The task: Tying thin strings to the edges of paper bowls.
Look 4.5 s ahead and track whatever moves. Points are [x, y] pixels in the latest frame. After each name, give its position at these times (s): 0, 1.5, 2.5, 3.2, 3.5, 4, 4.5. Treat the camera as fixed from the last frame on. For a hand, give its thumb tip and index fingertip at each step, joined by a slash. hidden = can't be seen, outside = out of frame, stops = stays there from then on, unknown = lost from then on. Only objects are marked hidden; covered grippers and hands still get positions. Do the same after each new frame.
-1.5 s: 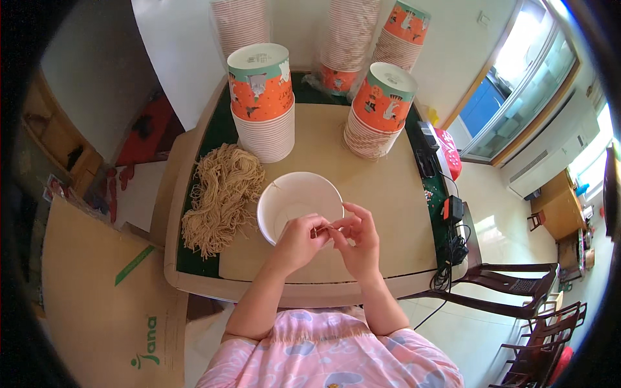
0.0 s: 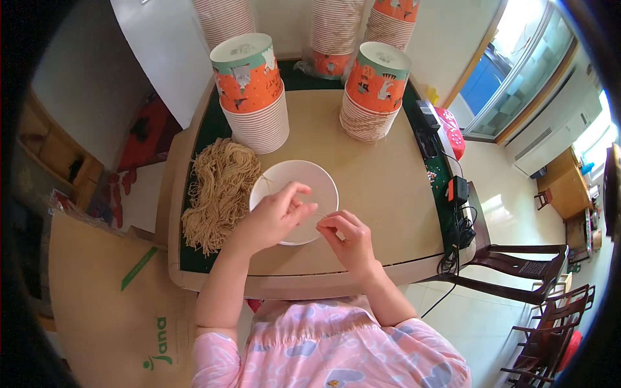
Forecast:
thin tan string: [316, 224] [322, 225] [315, 236] [318, 232] stops
left hand: [310, 208]/[304, 207] [326, 222]/[323, 230] [318, 238]/[318, 235] stops

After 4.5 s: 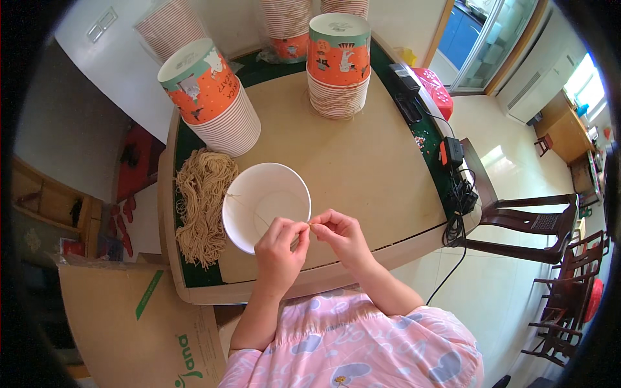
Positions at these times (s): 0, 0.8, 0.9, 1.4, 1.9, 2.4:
thin tan string: [304, 227] [300, 229] [298, 230] [291, 229] stops
left hand: [304, 232]/[303, 229] [301, 230]/[298, 229] [296, 229]/[293, 228] [287, 228]/[285, 225] [295, 230]/[294, 217] [284, 224]/[284, 222]
right hand: [314, 226]/[311, 224] [310, 229]/[307, 223] [308, 233]/[304, 223] stops

